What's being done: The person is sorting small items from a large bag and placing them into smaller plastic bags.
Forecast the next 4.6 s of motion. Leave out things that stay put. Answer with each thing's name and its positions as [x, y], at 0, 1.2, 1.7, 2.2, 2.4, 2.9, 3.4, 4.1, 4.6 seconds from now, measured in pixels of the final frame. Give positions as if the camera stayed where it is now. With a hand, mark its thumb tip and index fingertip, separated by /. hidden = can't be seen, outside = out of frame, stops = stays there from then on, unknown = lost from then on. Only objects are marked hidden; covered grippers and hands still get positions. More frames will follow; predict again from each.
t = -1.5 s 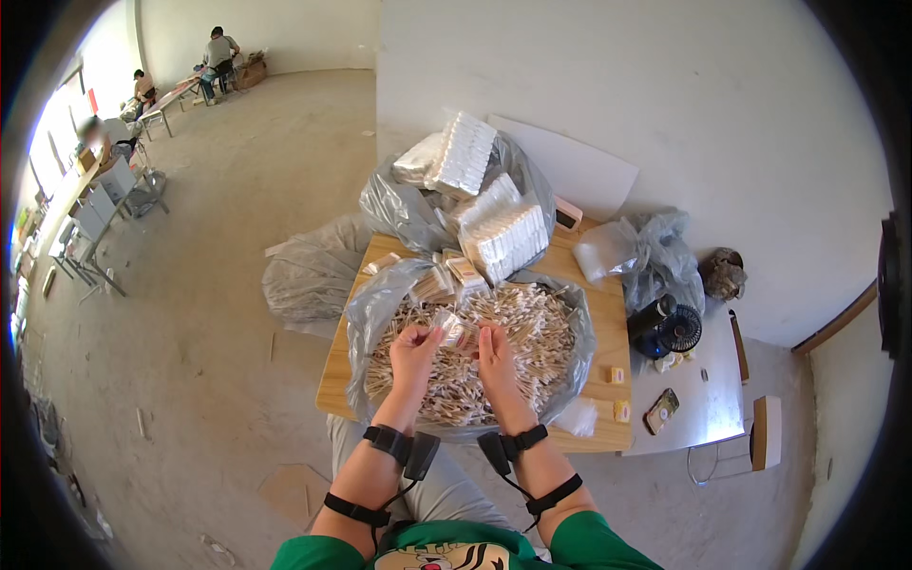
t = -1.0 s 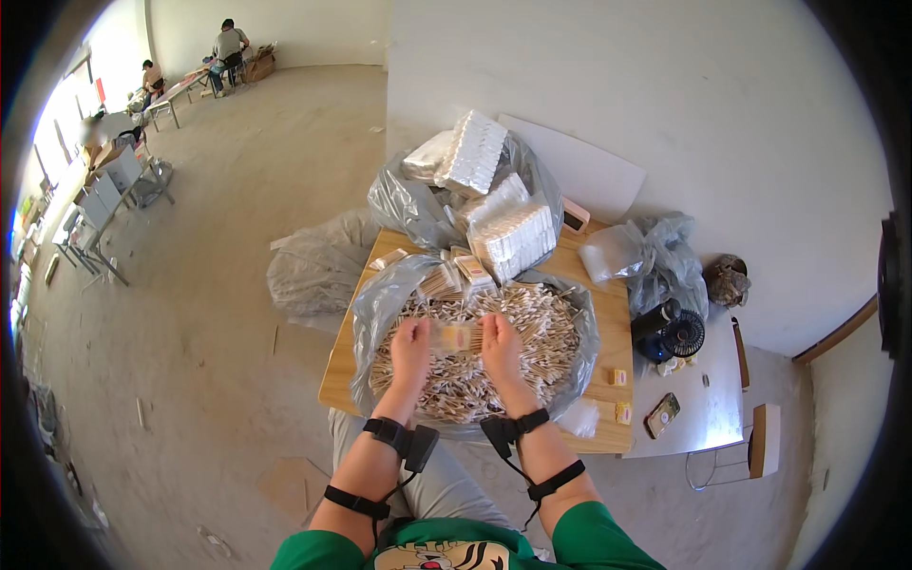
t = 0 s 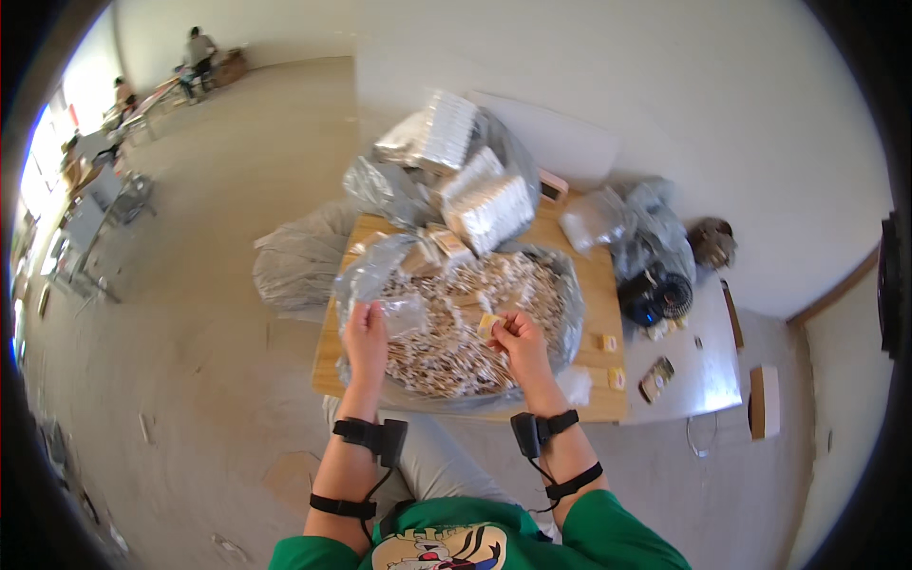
small clear plastic bag: [403, 315] [568, 380] [561, 382] hidden hidden hidden hidden hidden hidden
yellow paper label: [489, 325] [615, 378] stops
smartphone in patterned case: [656, 379] [656, 379] [656, 379] [655, 376] [664, 369] [681, 346] stops
left hand: [377, 306]/[375, 320] [527, 376]/[528, 380] [455, 341]/[453, 329] [445, 353]/[442, 326] [442, 353]/[437, 324] [431, 359]/[428, 328] [450, 359]/[441, 331] [468, 349]/[459, 323] [475, 351]/[466, 326]
right hand: [496, 325]/[495, 321] [567, 400]/[578, 386] [581, 377]/[593, 370] [635, 396]/[636, 400] [642, 390]/[649, 395] [657, 370]/[673, 373] [643, 385]/[660, 382] [497, 279]/[499, 268] [360, 225]/[361, 222]

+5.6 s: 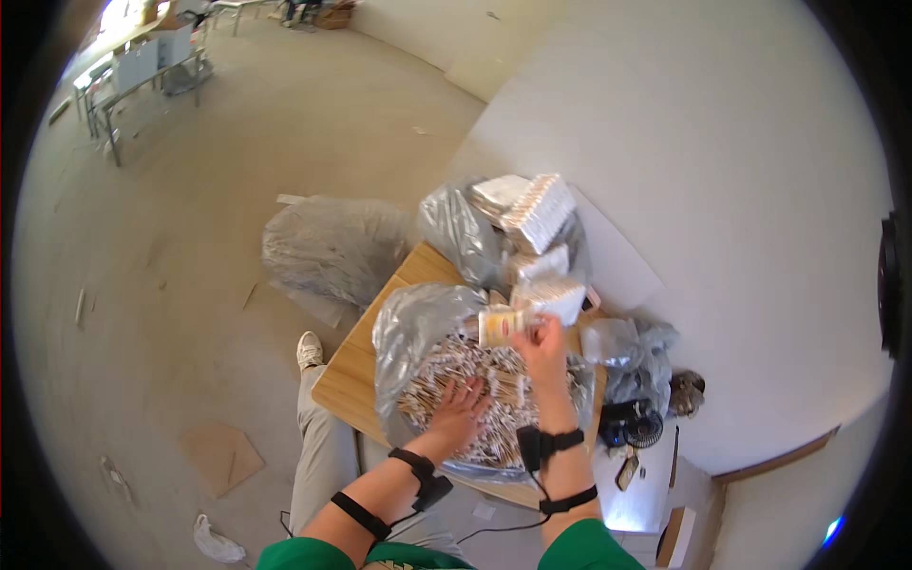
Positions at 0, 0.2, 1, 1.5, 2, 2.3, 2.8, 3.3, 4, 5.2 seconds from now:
small clear plastic bag: [503, 326] [514, 400] [508, 425] [508, 424] [500, 406] [493, 399] [482, 392] [491, 386] [485, 396] [443, 374]
yellow paper label: [500, 326] [515, 401] hidden hidden [500, 407] [499, 402] [497, 395] [495, 388] [489, 399] [506, 390]
bunch of cotton swabs: [499, 326] [511, 399] [508, 414] [505, 425] [498, 406] [490, 401] [490, 393] [490, 386] [509, 382] [509, 382]
left hand: [488, 423]/[492, 394] [483, 402]/[483, 392] [502, 415]/[496, 423] [500, 425]/[491, 423] [488, 401]/[480, 395] [490, 405]/[480, 398] [483, 393]/[476, 390] [477, 379]/[467, 387] [471, 379]/[464, 382] [427, 361]/[418, 368]
right hand: [516, 326]/[527, 316] [531, 397]/[531, 399] [515, 433]/[520, 424] [520, 420]/[524, 409] [509, 413]/[511, 404] [501, 400]/[503, 390] [499, 384]/[501, 380] [517, 385]/[507, 389] [513, 387]/[502, 394] [505, 398]/[509, 398]

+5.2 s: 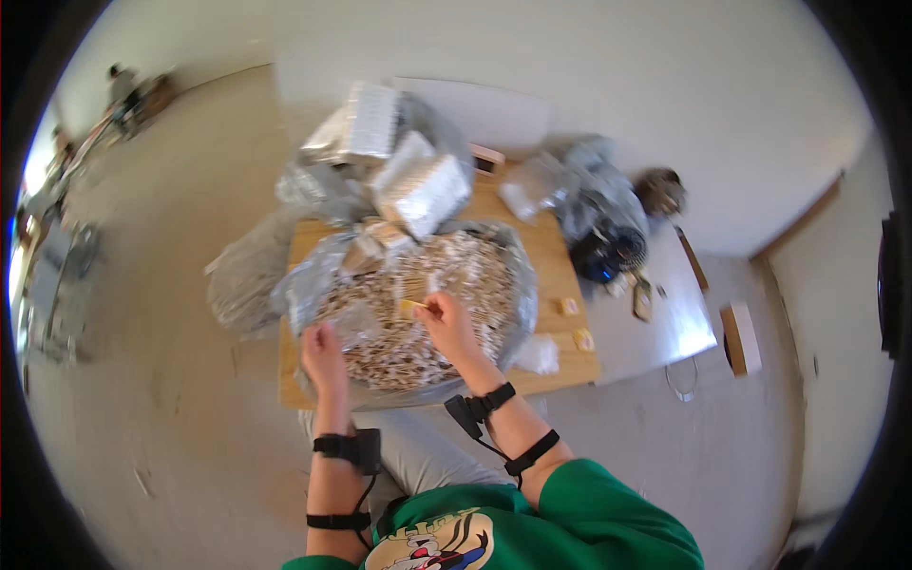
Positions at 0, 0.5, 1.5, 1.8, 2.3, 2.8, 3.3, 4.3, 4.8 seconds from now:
small clear plastic bag: [352, 325] [364, 330] [536, 353] [526, 349] hidden hidden hidden hidden hidden
yellow paper label: [410, 304] [581, 340] stops
left hand: [327, 324]/[327, 334] [338, 327]/[345, 337] [429, 331]/[433, 346] [393, 333]/[401, 347] [344, 359]/[352, 369] [389, 554]/[392, 550] [426, 569]/[427, 553] [437, 569]/[443, 557] [360, 555]/[373, 558]
right hand: [419, 311]/[426, 308] [590, 339]/[593, 339] [549, 358]/[564, 350] [530, 354]/[545, 333] [513, 360]/[521, 343] [490, 519]/[483, 516] [463, 553]/[462, 539] [470, 559]/[473, 556] [544, 505]/[539, 521]

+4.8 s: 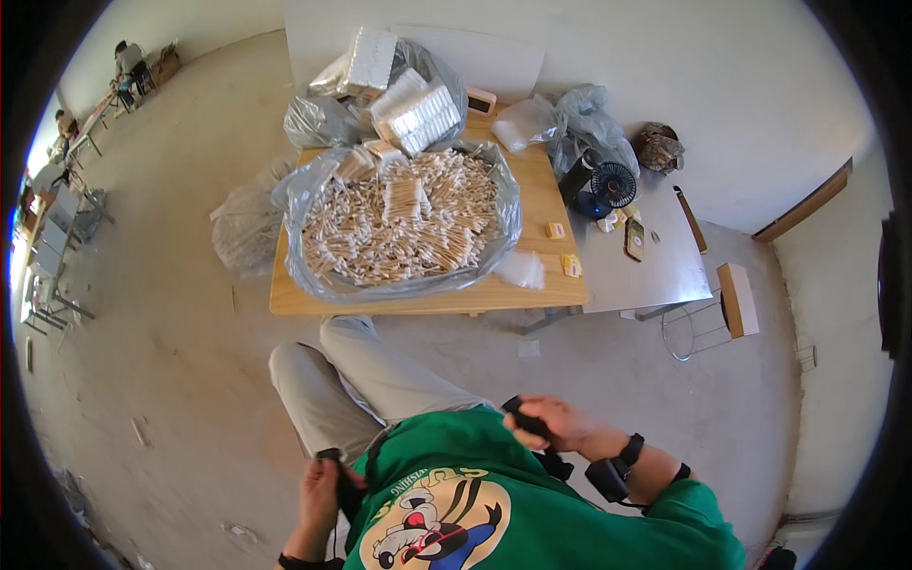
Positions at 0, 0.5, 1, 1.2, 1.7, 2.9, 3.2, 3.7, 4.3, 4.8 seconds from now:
left hand: [328, 458]/[342, 464] [307, 538]/[307, 545] [266, 509]/[270, 517] [239, 470]/[240, 477] [169, 362]/[165, 368] [46, 337]/[43, 335] [85, 186]/[86, 201] [286, 155]/[296, 150] [433, 133]/[418, 139] [403, 174]/[379, 178]
right hand: [523, 407]/[517, 426] [595, 379]/[588, 404] [662, 461]/[658, 477] [690, 515]/[681, 531] outside unknown

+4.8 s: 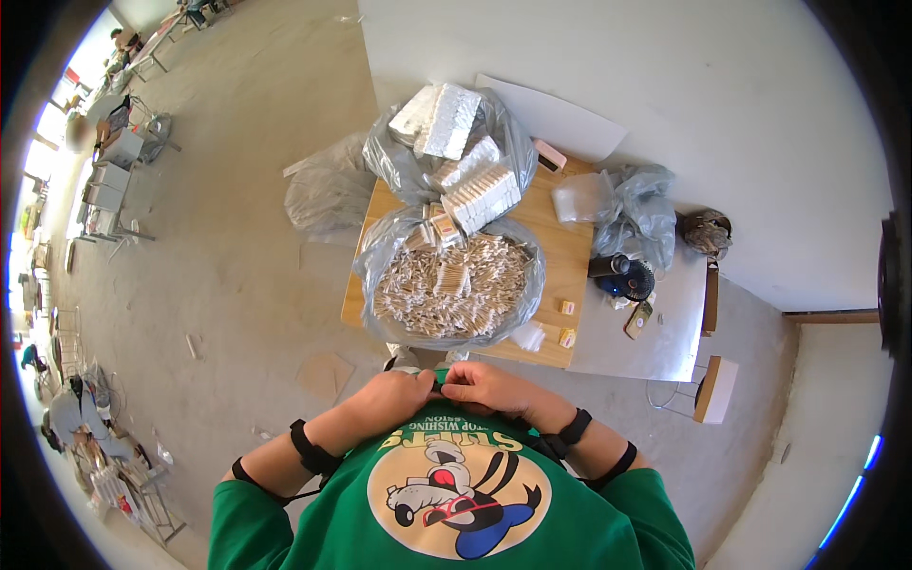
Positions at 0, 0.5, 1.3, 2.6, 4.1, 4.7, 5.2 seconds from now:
small clear plastic bag: [445, 228] [445, 228] [451, 238] [459, 258] [451, 268] [459, 259] [465, 249]
bunch of cotton swabs: [445, 229] [445, 229] [451, 238] hidden hidden [458, 260] [467, 252]
left hand: [433, 397]/[424, 384] [388, 388]/[394, 370] [354, 309]/[350, 306] [455, 250]/[456, 257] [453, 263]/[445, 270] [454, 270]/[445, 266] [446, 247]/[441, 247]
right hand: [444, 388]/[448, 392] [447, 341]/[452, 339] [453, 247]/[465, 247] [462, 262]/[466, 255] [464, 261]/[467, 257] [471, 263]/[470, 245] [494, 251]/[488, 238]

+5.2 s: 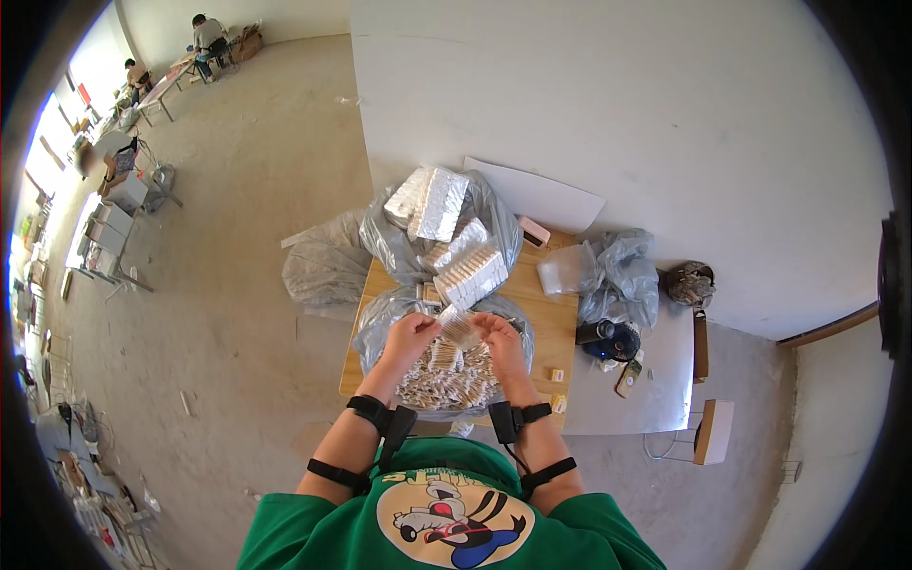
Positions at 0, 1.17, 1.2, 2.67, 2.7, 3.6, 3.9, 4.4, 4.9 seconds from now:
small clear plastic bag: [456, 328] [447, 331] [448, 331] [438, 349] [438, 350] [484, 391] [520, 406] stops
yellow paper label: hidden hidden hidden [444, 355] [444, 355] [552, 408] [548, 407] [556, 404] [556, 404]
left hand: [439, 327]/[434, 327] [431, 323]/[432, 334] [432, 323]/[433, 334] [425, 337]/[423, 337] [424, 335]/[422, 335] [477, 383]/[476, 387] [505, 400]/[506, 403] [506, 407]/[506, 408] [451, 363]/[447, 355]
right hand: [483, 329]/[477, 317] [468, 318]/[454, 329] [469, 319]/[457, 330] [459, 339]/[448, 339] [459, 340]/[449, 339] [552, 413]/[553, 415] [551, 409]/[551, 411] [524, 419]/[528, 416] [534, 412]/[544, 407]

